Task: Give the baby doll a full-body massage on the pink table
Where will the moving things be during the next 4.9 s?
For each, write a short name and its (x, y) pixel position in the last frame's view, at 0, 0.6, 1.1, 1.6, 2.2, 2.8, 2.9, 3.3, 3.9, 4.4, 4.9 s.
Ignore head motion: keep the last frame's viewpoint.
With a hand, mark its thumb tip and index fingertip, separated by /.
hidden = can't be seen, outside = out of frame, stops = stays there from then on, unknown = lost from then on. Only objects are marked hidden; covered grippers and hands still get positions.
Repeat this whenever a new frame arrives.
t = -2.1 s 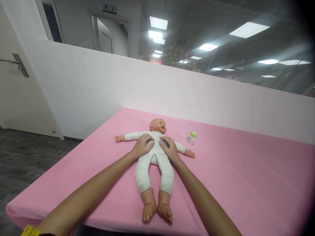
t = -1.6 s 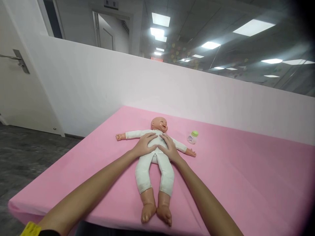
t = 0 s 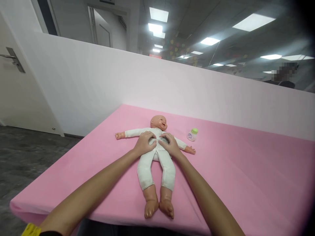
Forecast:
left hand: (156, 142)/(156, 140) (157, 142)/(158, 137) (156, 143)/(159, 135) (156, 142)/(159, 136) (157, 143)/(159, 137) (157, 142)/(160, 137) (157, 143)/(161, 135) (157, 143)/(160, 138) (159, 143)/(162, 137) (160, 146)/(162, 135) (157, 142)/(159, 139)

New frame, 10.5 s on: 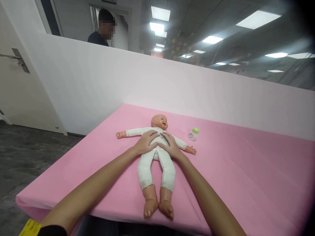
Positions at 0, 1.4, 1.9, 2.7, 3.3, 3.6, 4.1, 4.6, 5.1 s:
left hand: (159, 143)/(161, 136) (157, 142)/(160, 138) (152, 141)/(155, 135) (132, 125)/(132, 132) (123, 119)/(122, 129) (119, 120)/(122, 126) (126, 131)/(124, 128) (130, 132)/(125, 128) (133, 125)/(130, 119)
right hand: (159, 144)/(160, 134) (160, 140)/(159, 135) (164, 140)/(162, 136) (189, 134)/(185, 136) (190, 133)/(185, 139) (187, 135)/(184, 141) (187, 136)/(184, 139) (182, 143)/(185, 145) (185, 144)/(188, 138)

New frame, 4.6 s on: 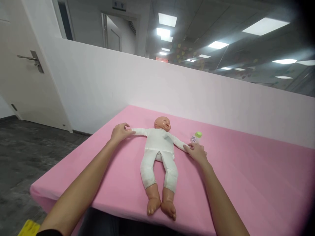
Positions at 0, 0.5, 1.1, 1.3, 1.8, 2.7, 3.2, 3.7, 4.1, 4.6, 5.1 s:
left hand: (135, 132)/(130, 128) (138, 125)/(135, 120) (143, 128)/(141, 126) (145, 130)/(143, 126) (145, 133)/(143, 128) (156, 134)/(159, 128) (147, 128)/(145, 125) (144, 127)/(143, 125) (155, 133)/(158, 128) (142, 127)/(140, 127) (150, 132)/(151, 126)
right hand: (185, 145)/(188, 148) (188, 147)/(191, 141) (191, 138)/(193, 136) (190, 137)/(192, 135) (183, 140)/(186, 138) (173, 144)/(169, 135) (182, 137)/(181, 135) (181, 138)/(181, 136) (172, 143)/(170, 135) (186, 138)/(184, 138) (175, 141)/(176, 136)

